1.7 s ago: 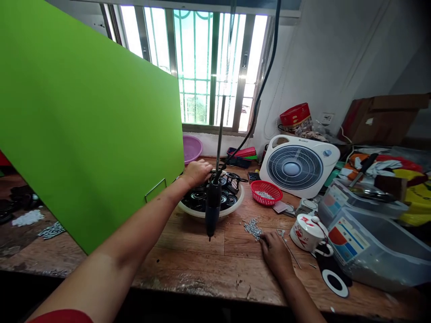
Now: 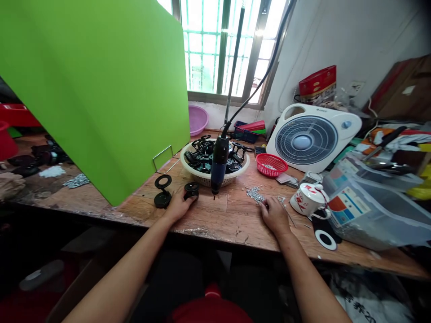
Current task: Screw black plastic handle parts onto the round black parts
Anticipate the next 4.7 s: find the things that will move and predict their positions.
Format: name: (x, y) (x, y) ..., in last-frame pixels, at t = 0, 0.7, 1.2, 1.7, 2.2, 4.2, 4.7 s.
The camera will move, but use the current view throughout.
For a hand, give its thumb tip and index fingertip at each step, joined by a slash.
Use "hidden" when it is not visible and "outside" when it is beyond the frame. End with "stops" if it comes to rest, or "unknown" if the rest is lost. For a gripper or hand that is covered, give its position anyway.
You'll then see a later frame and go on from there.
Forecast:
round black part with ring handle: (191, 191) (229, 226) (232, 225) (231, 225) (219, 230) (126, 306) hidden
left hand: (196, 198)/(195, 191) (227, 234)/(230, 223) (234, 234)/(236, 220) (232, 233)/(236, 222) (229, 235)/(228, 231) (131, 304)/(128, 303) unknown
right hand: (261, 203)/(263, 206) (233, 222)/(234, 227) (235, 223)/(235, 228) (234, 225)/(232, 227) (242, 180)/(244, 165) (246, 223)/(250, 210) (242, 223)/(241, 215)

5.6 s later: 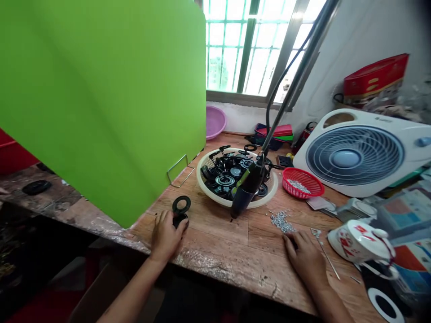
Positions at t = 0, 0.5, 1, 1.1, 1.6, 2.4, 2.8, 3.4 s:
round black part with ring handle: (181, 213) (241, 266) (251, 280) (253, 282) (251, 282) (253, 285) (251, 287) (253, 292)
left hand: (187, 219)/(179, 218) (237, 273)/(243, 263) (248, 287)/(256, 278) (248, 287)/(256, 277) (249, 287)/(254, 278) (242, 291)/(251, 282) (242, 293)/(246, 277) (243, 293)/(251, 280)
right hand: (286, 238)/(286, 238) (267, 264)/(267, 269) (254, 277)/(255, 283) (254, 281)/(253, 285) (254, 282)/(249, 282) (253, 285)/(256, 290) (247, 284)/(247, 282) (252, 284)/(247, 286)

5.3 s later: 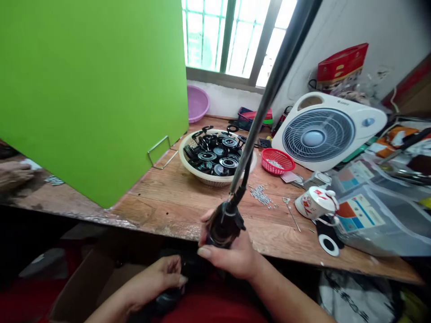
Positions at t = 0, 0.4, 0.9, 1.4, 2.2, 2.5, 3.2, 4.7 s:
blue and black electric screwdriver: (222, 230) (253, 165) (253, 165) (253, 165) (253, 165) (253, 165) (253, 165) hidden
round black part with ring handle: (191, 271) (120, 281) hidden hidden hidden hidden hidden hidden
round black part with ring handle: hidden hidden hidden (185, 211) (193, 218) (193, 217) (198, 219) (204, 242)
left hand: (178, 277)/(169, 276) (149, 240)/(145, 244) (191, 158)/(194, 149) (193, 217)/(185, 214) (198, 225)/(197, 213) (200, 225)/(199, 214) (206, 226)/(204, 221) (215, 227)/(215, 228)
right hand: (202, 255)/(205, 224) (266, 205)/(267, 202) (269, 206)/(270, 209) (249, 219)/(250, 223) (203, 217)/(201, 219) (203, 216)/(201, 220) (260, 175)/(274, 157) unknown

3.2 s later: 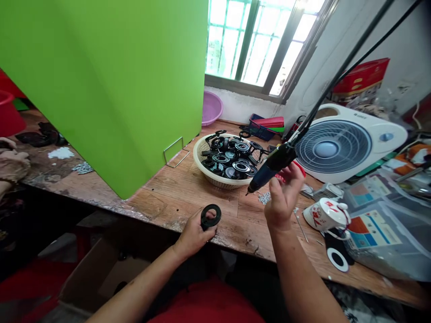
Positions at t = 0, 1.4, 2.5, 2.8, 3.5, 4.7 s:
round black part with ring handle: (209, 217) (216, 240) hidden hidden hidden hidden
round black part with ring handle: hidden hidden hidden (224, 150) (196, 214) (206, 222)
left hand: (216, 225)/(215, 219) (227, 226)/(226, 227) (216, 169)/(214, 157) (224, 150)/(226, 147) (202, 218)/(197, 202) (214, 232)/(212, 222)

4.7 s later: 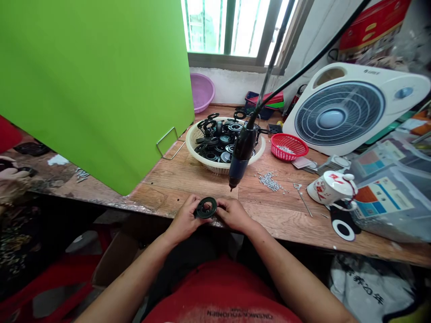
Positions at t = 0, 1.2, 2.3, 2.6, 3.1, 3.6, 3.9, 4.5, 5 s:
blue and black electric screwdriver: (241, 156) (261, 179) (236, 213) (246, 157) stops
round black part with ring handle: (205, 209) (206, 218) (204, 239) hidden hidden hidden hidden hidden hidden
round black part with ring handle: hidden hidden hidden hidden (229, 153) (207, 188) (206, 207) (210, 208) (211, 209)
left hand: (213, 217)/(211, 208) (213, 203)/(213, 209) (200, 246)/(201, 243) (163, 231)/(161, 231) (229, 151)/(235, 145) (202, 176)/(196, 182) (207, 205)/(205, 192) (213, 216)/(214, 209) (215, 217)/(215, 211)
right hand: (214, 209)/(211, 212) (231, 193)/(235, 168) (243, 230)/(231, 201) (279, 189)/(279, 187) (283, 192)/(281, 192) (285, 193)/(283, 190) (254, 203)/(252, 197) (217, 210)/(214, 207) (219, 212)/(214, 209)

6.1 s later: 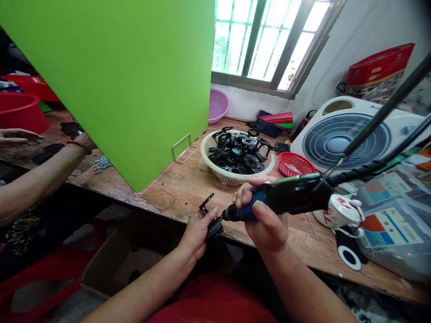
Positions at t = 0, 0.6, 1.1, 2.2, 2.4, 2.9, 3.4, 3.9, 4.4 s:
blue and black electric screwdriver: (279, 198) (273, 211) (242, 166) stops
round black part with ring handle: (211, 223) (219, 237) hidden hidden hidden hidden hidden hidden hidden
round black part with ring handle: hidden hidden hidden hidden hidden (227, 129) (218, 206) (229, 222) (234, 226)
left hand: (219, 209)/(220, 211) (229, 221)/(227, 227) unknown
right hand: (255, 204)/(256, 183) (243, 213)/(246, 205) (284, 199)/(275, 197) (283, 205)/(281, 204) (283, 205)/(281, 204) (284, 205)/(282, 206) (286, 206)/(284, 207) (257, 217)/(255, 219) (235, 222)/(231, 224)

